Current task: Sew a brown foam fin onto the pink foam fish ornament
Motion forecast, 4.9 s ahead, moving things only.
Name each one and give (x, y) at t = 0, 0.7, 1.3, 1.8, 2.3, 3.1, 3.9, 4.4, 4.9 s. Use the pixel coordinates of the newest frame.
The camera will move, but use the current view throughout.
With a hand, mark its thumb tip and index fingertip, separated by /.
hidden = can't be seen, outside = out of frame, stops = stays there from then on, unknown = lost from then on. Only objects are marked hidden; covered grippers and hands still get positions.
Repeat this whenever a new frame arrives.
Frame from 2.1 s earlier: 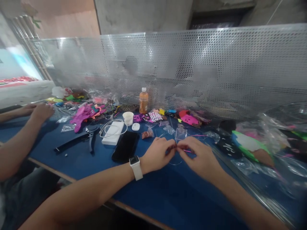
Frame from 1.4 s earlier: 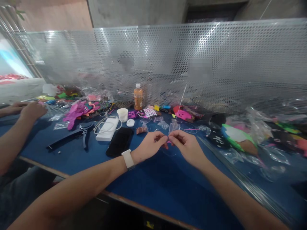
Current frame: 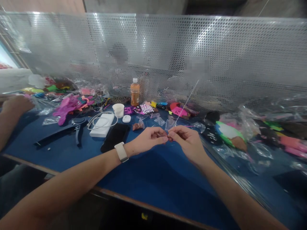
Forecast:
left hand: (170, 138)/(168, 139) (169, 136)/(166, 140) (166, 131)/(164, 143) (164, 132)/(162, 142) (164, 134)/(162, 142) (167, 131)/(165, 141) (164, 131)/(161, 140) stops

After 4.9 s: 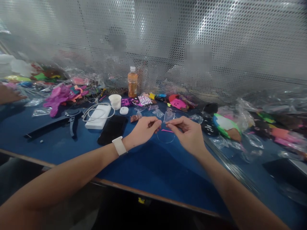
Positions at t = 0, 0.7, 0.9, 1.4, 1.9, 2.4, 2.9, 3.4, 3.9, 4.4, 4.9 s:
left hand: (162, 121)/(159, 131) (163, 123)/(159, 134) (163, 124)/(160, 133) (161, 121)/(160, 129) (162, 122)/(159, 132) (162, 124)/(160, 130) (164, 127)/(167, 136) (166, 128)/(167, 128) (163, 126)/(165, 127) (164, 127)/(167, 128) (164, 128)/(168, 129)
right hand: (168, 125)/(170, 125) (166, 128)/(166, 130) (165, 127)/(169, 128) (168, 126)/(170, 125) (167, 126)/(169, 124) (167, 126)/(169, 125) (167, 127)/(168, 126) (165, 127)/(168, 127) (167, 125)/(165, 129) (165, 124)/(166, 133) (165, 123)/(167, 133)

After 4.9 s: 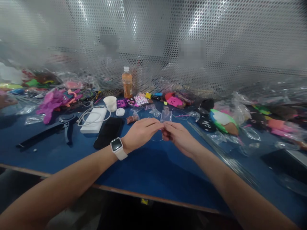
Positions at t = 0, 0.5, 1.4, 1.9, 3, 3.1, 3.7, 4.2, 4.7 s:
left hand: (160, 128)/(165, 129) (161, 124)/(161, 124) (158, 128)/(158, 131) (161, 126)/(159, 132) (159, 125)/(164, 124) (159, 125)/(165, 126) (163, 129)/(163, 129) (158, 128)/(161, 128) (160, 129)/(159, 130)
right hand: (161, 123)/(164, 132) (164, 124)/(163, 128) (162, 128)/(165, 133) (164, 128)/(165, 133) (162, 126)/(166, 131) (163, 126)/(166, 132) (166, 128)/(167, 132) (164, 127)/(165, 132) (165, 130)/(165, 133)

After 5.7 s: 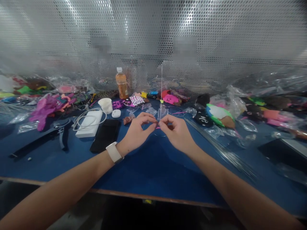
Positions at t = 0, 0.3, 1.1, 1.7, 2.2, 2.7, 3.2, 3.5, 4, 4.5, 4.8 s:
left hand: (157, 125)/(159, 125) (156, 123)/(158, 123) (157, 125)/(157, 125) (155, 127)/(155, 127) (153, 125)/(155, 127) (153, 127)/(153, 127) (155, 127)/(154, 128) (154, 126)/(153, 126) (153, 125)/(153, 127) (155, 129)/(154, 129) (154, 129)/(154, 129)
right hand: (160, 124)/(161, 128) (158, 122)/(162, 128) (161, 124)/(160, 127) (160, 125)/(160, 129) (158, 126)/(158, 129) (158, 127)/(158, 132) (158, 127)/(156, 131) (157, 125)/(156, 131) (156, 124)/(156, 131) (159, 127)/(158, 132) (159, 128)/(158, 134)

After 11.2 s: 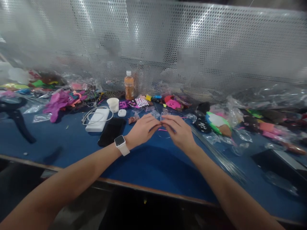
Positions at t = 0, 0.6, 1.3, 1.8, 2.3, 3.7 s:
thin looped silver wire: (161, 123) (163, 121) (161, 116) (164, 120) stops
left hand: (161, 126)/(160, 127) (158, 123)/(161, 123) (161, 116)/(159, 121) (163, 121)/(162, 126) (164, 122)/(163, 126) (162, 124)/(162, 127)
right hand: (164, 125)/(160, 123) (165, 121)/(164, 120) (163, 120)/(162, 117) (164, 128)/(168, 118) (163, 127)/(165, 125) (168, 124)/(164, 124)

